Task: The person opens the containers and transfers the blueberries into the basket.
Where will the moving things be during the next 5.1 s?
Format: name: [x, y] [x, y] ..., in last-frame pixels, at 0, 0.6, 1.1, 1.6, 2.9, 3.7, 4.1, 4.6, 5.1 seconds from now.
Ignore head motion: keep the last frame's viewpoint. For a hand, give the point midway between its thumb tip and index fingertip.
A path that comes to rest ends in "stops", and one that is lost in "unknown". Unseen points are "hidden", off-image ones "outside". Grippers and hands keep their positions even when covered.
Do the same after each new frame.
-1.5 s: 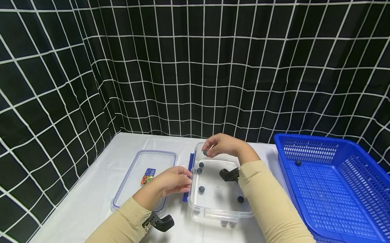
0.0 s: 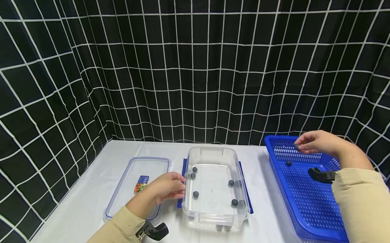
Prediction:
dark blueberry: [297, 146] [306, 155] [308, 155] [301, 172] stops
right hand: [295, 144] [306, 153] [306, 153] [307, 153] [255, 130] [208, 145] [205, 153] [205, 162] [203, 165]

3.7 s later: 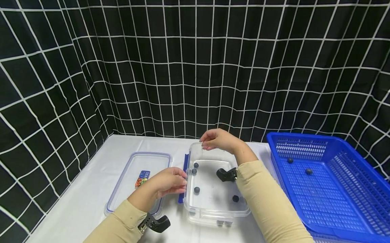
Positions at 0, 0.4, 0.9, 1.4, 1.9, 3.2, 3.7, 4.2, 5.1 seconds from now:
dark blueberry: [196, 165] [196, 165] [196, 165] [195, 164] [194, 166] [193, 163] [194, 158] [199, 145] [249, 120]
right hand: [210, 142] [206, 150] [207, 159] [204, 162] [204, 160] [203, 161] [203, 156] [207, 144] [252, 121]

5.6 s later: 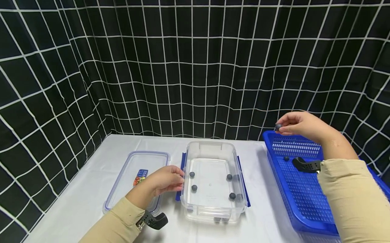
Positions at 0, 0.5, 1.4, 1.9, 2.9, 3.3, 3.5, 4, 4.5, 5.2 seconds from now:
dark blueberry: [278, 127] [307, 138] [318, 149] [307, 159] stops
right hand: [279, 127] [303, 137] [313, 147] [314, 148] [299, 131] [275, 126] [261, 126] [232, 135] [211, 142] [202, 156]

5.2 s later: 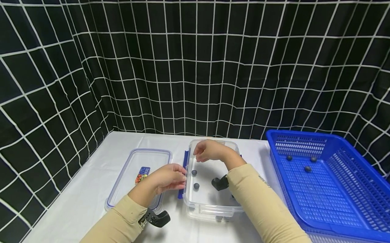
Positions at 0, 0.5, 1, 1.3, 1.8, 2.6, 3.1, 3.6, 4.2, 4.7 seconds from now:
dark blueberry: [194, 173] [194, 173] [194, 173] [193, 170] [193, 163] [194, 153] [213, 136] [254, 124] [293, 137] [313, 147]
right hand: [204, 154] [206, 163] [205, 168] [203, 168] [202, 161] [204, 152] [220, 136] [256, 126] [293, 135] [312, 147]

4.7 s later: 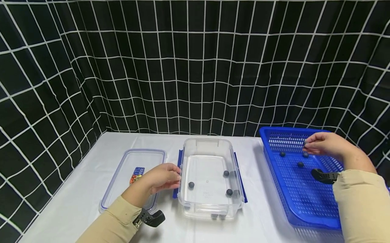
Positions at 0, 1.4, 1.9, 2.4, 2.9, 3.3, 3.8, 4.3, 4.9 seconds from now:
dark blueberry: [305, 143] [279, 153] hidden hidden hidden hidden hidden hidden hidden
right hand: [304, 143] [309, 140] [288, 126] [255, 124] [222, 135] [203, 145] [199, 159] [202, 170] [201, 176]

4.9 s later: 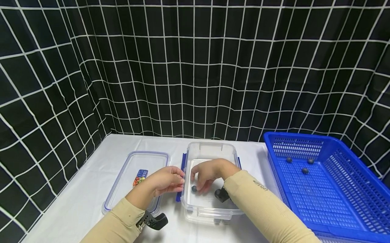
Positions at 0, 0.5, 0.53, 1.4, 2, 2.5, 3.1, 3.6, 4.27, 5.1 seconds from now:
dark blueberry: [194, 188] [191, 185] [191, 185] [189, 174] [189, 170] [192, 158] [209, 142] [246, 131] [286, 135] [309, 154]
right hand: [205, 180] [203, 179] [203, 179] [200, 171] [200, 166] [201, 156] [217, 142] [249, 132] [286, 135] [307, 151]

